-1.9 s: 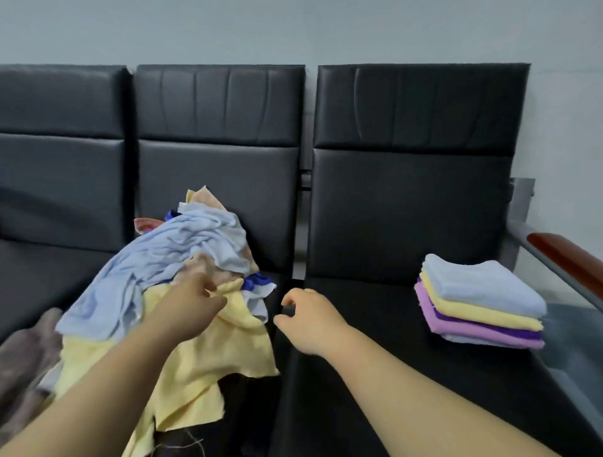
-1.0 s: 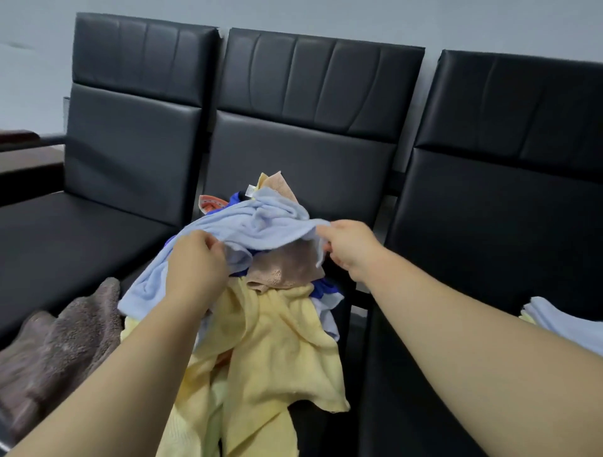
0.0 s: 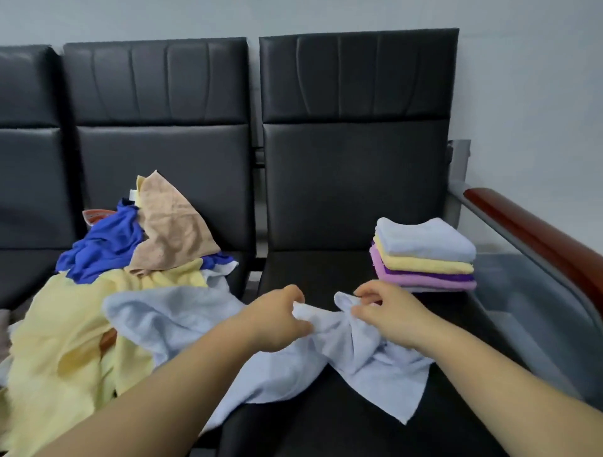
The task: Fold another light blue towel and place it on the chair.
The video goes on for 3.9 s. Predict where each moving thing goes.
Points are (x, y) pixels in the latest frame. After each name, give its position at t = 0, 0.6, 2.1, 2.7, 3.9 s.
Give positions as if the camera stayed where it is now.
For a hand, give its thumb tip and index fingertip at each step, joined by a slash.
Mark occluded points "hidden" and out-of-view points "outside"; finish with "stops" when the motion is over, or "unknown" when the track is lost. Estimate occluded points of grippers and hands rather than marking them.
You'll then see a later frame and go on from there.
light blue towel: (283, 363) (309, 343) (332, 325) (331, 324) (331, 318)
left hand: (315, 322)/(303, 300) (313, 308)/(314, 296) (314, 354)/(308, 351) (318, 333)/(312, 334) (311, 341)/(293, 332)
right hand: (351, 308)/(354, 297) (358, 318)/(353, 306) (337, 376)/(346, 378) (367, 315)/(365, 308) (357, 315)/(375, 317)

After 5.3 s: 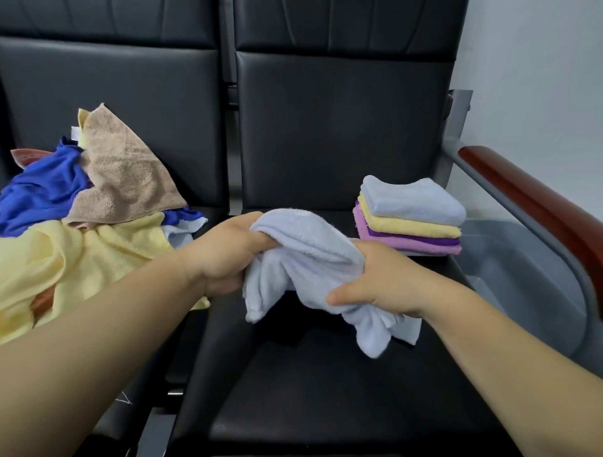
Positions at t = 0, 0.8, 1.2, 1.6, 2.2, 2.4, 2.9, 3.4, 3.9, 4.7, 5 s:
light blue towel: (311, 264) (313, 267) (318, 257) (325, 282) (325, 283) (328, 263) (324, 267) (319, 275) (311, 272) (296, 266) (296, 196)
left hand: (287, 245)/(292, 244) (303, 255)/(306, 244) (285, 229)/(291, 226) (290, 294)/(278, 289) (282, 293)/(265, 288) (281, 242)/(290, 251) (285, 262)/(276, 275) (268, 281)/(266, 289) (283, 241)/(284, 246) (265, 258)/(264, 238) (242, 166)/(232, 159)
right hand: (328, 297)/(324, 274) (343, 286)/(360, 281) (337, 271)/(339, 261) (342, 263)/(345, 270) (347, 262)/(359, 269) (344, 264)/(338, 252) (352, 251)/(363, 262) (363, 269)/(374, 269) (339, 290)/(339, 264) (364, 264)/(372, 257) (383, 183)/(370, 179)

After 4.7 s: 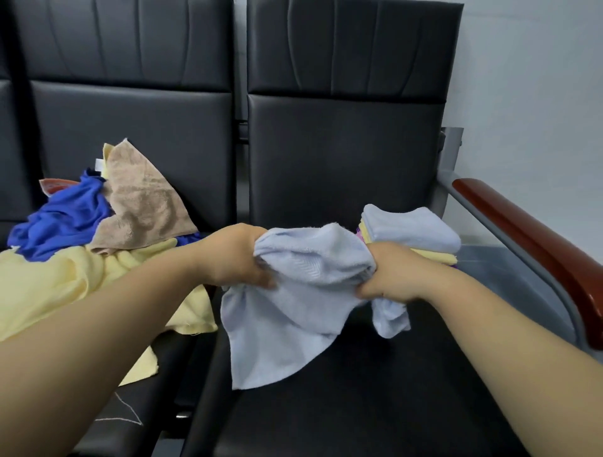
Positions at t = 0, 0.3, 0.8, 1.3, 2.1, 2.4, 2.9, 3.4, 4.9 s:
light blue towel: (301, 292) (302, 228) (308, 325) (306, 335) (312, 359) (309, 358) (305, 359) (305, 358) (306, 349)
left hand: (273, 284)/(272, 265) (253, 200)/(245, 195) (241, 354)/(241, 346) (289, 320)/(260, 328) (271, 329)/(261, 332) (273, 301)/(249, 317) (270, 304)/(249, 319) (245, 312)/(235, 322) (248, 295)/(233, 292)
right hand: (364, 290)/(372, 284) (380, 216)/(368, 213) (360, 355)/(363, 346) (347, 331)/(360, 327) (374, 301)/(372, 299) (351, 304)/(352, 304) (348, 332)/(355, 333) (355, 302)/(346, 309) (375, 298)/(378, 300)

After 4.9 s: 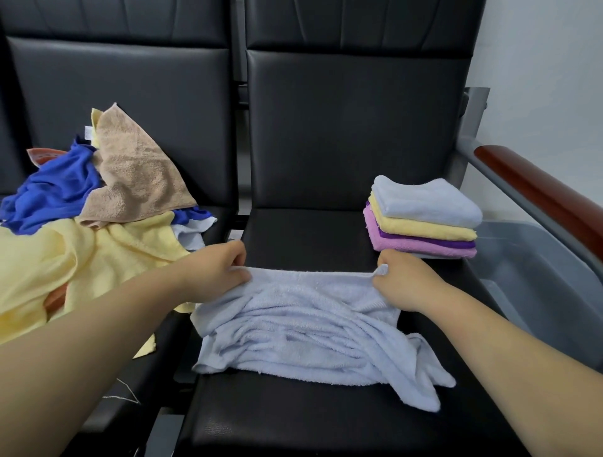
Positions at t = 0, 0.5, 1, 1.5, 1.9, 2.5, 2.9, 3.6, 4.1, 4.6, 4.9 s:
light blue towel: (311, 328) (307, 323) (306, 323) (308, 316) (301, 247) (298, 204) (300, 282) (312, 328) (311, 321) (316, 315) (314, 309)
left hand: (249, 271)/(234, 267) (240, 270)/(216, 263) (225, 274)/(217, 267) (214, 257)/(202, 265) (167, 186)/(171, 204) (173, 165)/(173, 181) (203, 272)/(194, 282) (212, 289)/(214, 297) (222, 265)/(224, 274) (223, 254)/(228, 262) (224, 252)/(226, 258)
right hand: (386, 275)/(389, 277) (375, 274)/(387, 281) (382, 280)/(398, 278) (389, 271)/(384, 274) (381, 190)/(381, 192) (430, 174)/(426, 189) (392, 277)/(395, 286) (400, 301)/(402, 312) (383, 278)/(386, 282) (397, 262)/(399, 271) (392, 255)/(398, 250)

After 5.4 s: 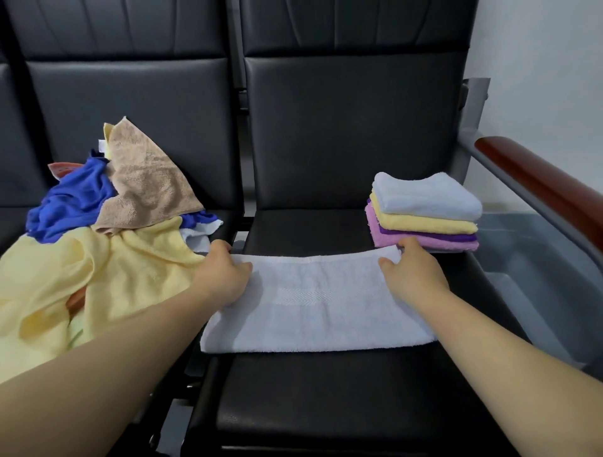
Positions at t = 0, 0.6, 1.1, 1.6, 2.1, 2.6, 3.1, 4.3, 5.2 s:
light blue towel: (318, 303) (336, 301) (335, 307) (335, 297) (320, 303) (316, 320) (316, 306) (420, 156) (415, 188)
left hand: (245, 260)/(227, 249) (321, 303)/(302, 301) (308, 310)/(298, 281) (317, 335)/(309, 335) (265, 316)/(264, 313) (257, 275)/(250, 274) (267, 262)/(260, 268) (372, 131)/(368, 142) (235, 203)/(219, 193)
right hand: (384, 255)/(399, 244) (379, 298)/(382, 305) (358, 325)/(359, 336) (342, 332)/(374, 351) (366, 327)/(376, 330) (362, 287)/(354, 277) (355, 268)/(361, 260) (466, 135)/(470, 141) (296, 213)/(313, 203)

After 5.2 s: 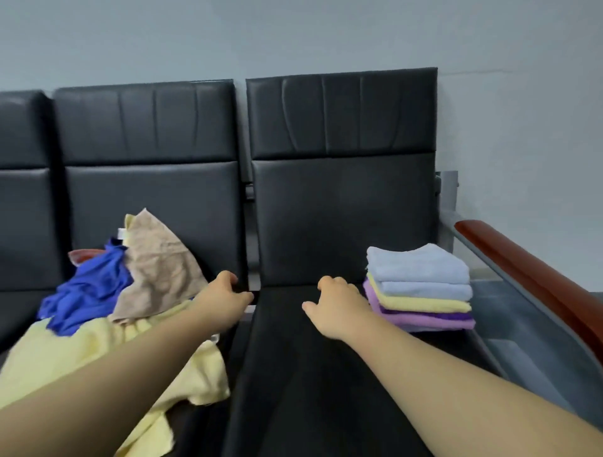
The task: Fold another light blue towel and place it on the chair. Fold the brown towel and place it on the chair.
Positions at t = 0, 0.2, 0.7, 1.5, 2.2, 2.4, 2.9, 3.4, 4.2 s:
light brown towel: (158, 267) (158, 267) (168, 264) (261, 304) (331, 335) (309, 329) (304, 274) (325, 327) (323, 398)
left hand: (251, 290)/(235, 279) (170, 303)/(151, 291) (157, 299)/(142, 305) (249, 220)/(244, 228) (267, 271)/(262, 270) (251, 248)/(246, 255) (222, 220)/(230, 223) (247, 347)/(245, 349) (247, 376)/(251, 385)
right hand: (307, 299)/(321, 286) (226, 318)/(242, 304) (175, 305)/(170, 290) (262, 306)/(259, 293) (377, 273)/(374, 278) (383, 268)/(385, 277) (373, 212)/(375, 211) (398, 334)/(397, 339) (396, 383)/(391, 386)

